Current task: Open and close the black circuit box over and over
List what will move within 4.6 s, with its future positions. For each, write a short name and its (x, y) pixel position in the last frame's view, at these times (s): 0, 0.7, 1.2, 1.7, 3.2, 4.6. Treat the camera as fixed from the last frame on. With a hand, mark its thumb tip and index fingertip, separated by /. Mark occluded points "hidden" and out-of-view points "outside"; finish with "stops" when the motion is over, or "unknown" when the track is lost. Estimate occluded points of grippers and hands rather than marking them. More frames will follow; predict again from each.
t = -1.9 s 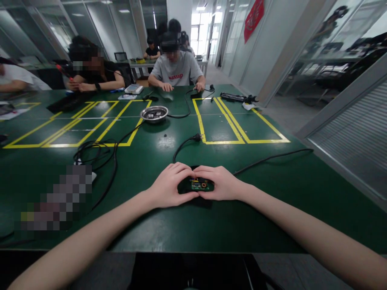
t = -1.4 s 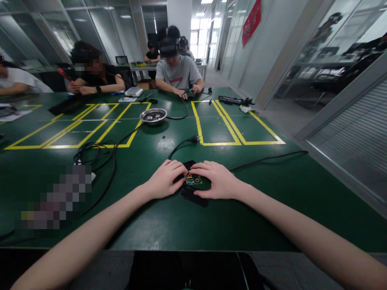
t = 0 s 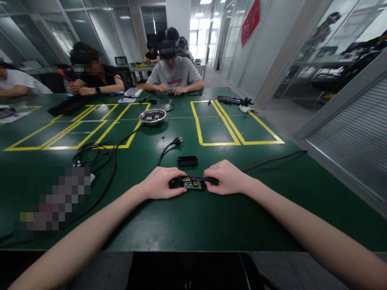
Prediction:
black plastic box lid: (187, 161) (187, 161) (187, 161) (187, 161) (188, 177) (192, 176)
left hand: (184, 189)/(186, 178) (177, 169)/(174, 175) (178, 171)/(174, 177) (177, 169)/(179, 163) (189, 189)/(189, 174) (193, 185)/(192, 174)
right hand: (207, 182)/(209, 184) (203, 169)/(209, 175) (201, 169)/(208, 176) (198, 172)/(203, 175) (202, 184)/(196, 179) (195, 185)/(196, 178)

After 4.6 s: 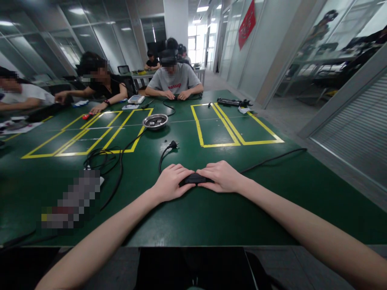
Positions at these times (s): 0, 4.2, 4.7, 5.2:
green circuit board with black power cord: hidden (267, 136) (256, 139) (196, 188)
black plastic box base: (195, 182) (256, 140) (247, 141) (236, 151)
left hand: (195, 185)/(194, 175) (189, 184)/(194, 178) (190, 184)/(194, 178) (195, 195)/(193, 182)
right hand: (198, 185)/(198, 178) (262, 137)/(269, 131) (247, 143)/(250, 139) (198, 196)/(190, 187)

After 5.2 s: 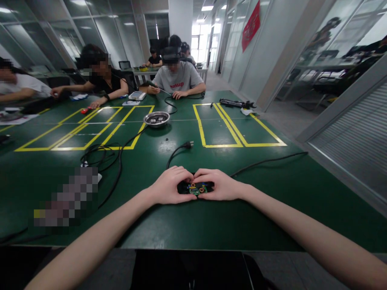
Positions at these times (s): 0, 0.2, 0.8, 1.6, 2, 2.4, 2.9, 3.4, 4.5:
green circuit board with black power cord: (197, 189) (199, 184) (197, 180) (196, 176) (196, 175) (195, 174) (194, 172) (195, 170) (196, 182)
black plastic box base: (238, 152) (232, 157) (198, 184) stops
left hand: (196, 196)/(194, 183) (195, 195)/(196, 179) (191, 185)/(198, 176) (187, 175)/(188, 177) (187, 174)/(188, 175) (187, 173)/(188, 174) (186, 171)/(188, 172) (185, 169)/(184, 170) (183, 171)/(174, 184)
right hand: (198, 197)/(190, 187) (200, 190)/(195, 181) (198, 183)/(196, 179) (196, 182)/(195, 173) (195, 180)/(193, 171) (195, 178)/(192, 171) (194, 177)/(192, 168) (203, 163)/(200, 163) (209, 171)/(221, 180)

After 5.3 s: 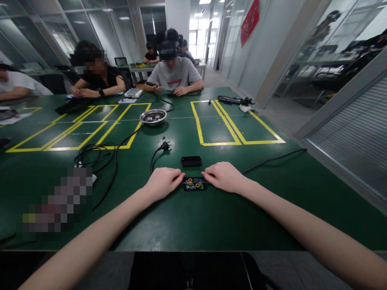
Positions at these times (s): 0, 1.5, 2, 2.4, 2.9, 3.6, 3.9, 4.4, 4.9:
green circuit board with black power cord: (194, 184) (193, 175) hidden hidden hidden hidden hidden hidden hidden
black plastic box lid: (191, 161) (192, 167) (192, 173) (193, 172) (194, 175) (194, 176) (189, 173) stops
black plastic box base: (195, 188) (195, 188) (193, 181) (194, 180) (195, 182) (195, 183) (190, 180) stops
left hand: (182, 174)/(174, 184) (189, 183)/(188, 165) (189, 183)/(187, 174) (189, 180)/(188, 174) (193, 182)/(191, 175) (194, 183)/(193, 171) (194, 182)/(190, 177) (192, 183)/(190, 167) (192, 180)/(188, 171)
right hand: (202, 174)/(211, 183) (202, 168)/(200, 165) (202, 175)/(202, 172) (202, 183)/(196, 172) (196, 182)/(194, 176) (195, 183)/(195, 174) (199, 177)/(191, 172) (196, 176)/(192, 172) (196, 176)/(193, 170)

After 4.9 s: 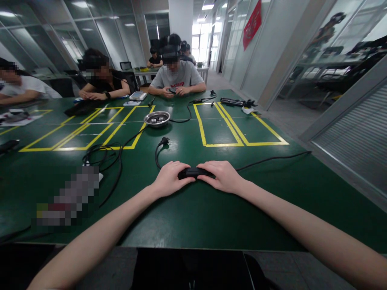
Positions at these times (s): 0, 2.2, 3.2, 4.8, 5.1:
black plastic box base: (193, 176) hidden (253, 140) hidden (245, 143)
left hand: (195, 180)/(191, 171) (192, 181)/(195, 179) stops

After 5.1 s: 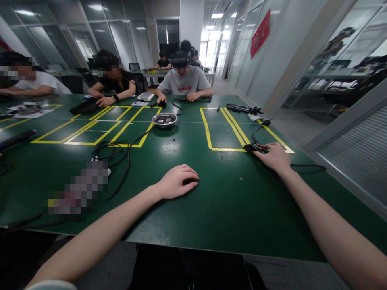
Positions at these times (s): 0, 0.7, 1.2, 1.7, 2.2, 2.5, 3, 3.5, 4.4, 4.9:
green circuit board with black power cord: (261, 148) (205, 188) (205, 183) (205, 182) (203, 175) (202, 174) (202, 175) stops
black plastic box base: (250, 149) (210, 205) (210, 205) (204, 196) (205, 183) stops
left hand: (197, 184)/(199, 182) (205, 206)/(204, 184) (203, 198)/(203, 175) (200, 187)/(201, 174) (192, 174)/(193, 175) (192, 173)/(193, 173) (188, 165)/(179, 177) (188, 170)/(177, 181) (190, 169)/(183, 177) (193, 169)/(194, 161)
right hand: (251, 151)/(255, 150) (208, 194)/(200, 188) (209, 190)/(200, 177) (207, 193)/(199, 176) (204, 179)/(200, 172) (204, 178)/(201, 169) (220, 164)/(236, 173) (220, 169)/(234, 176) (210, 169)/(214, 175) (210, 169)/(214, 176)

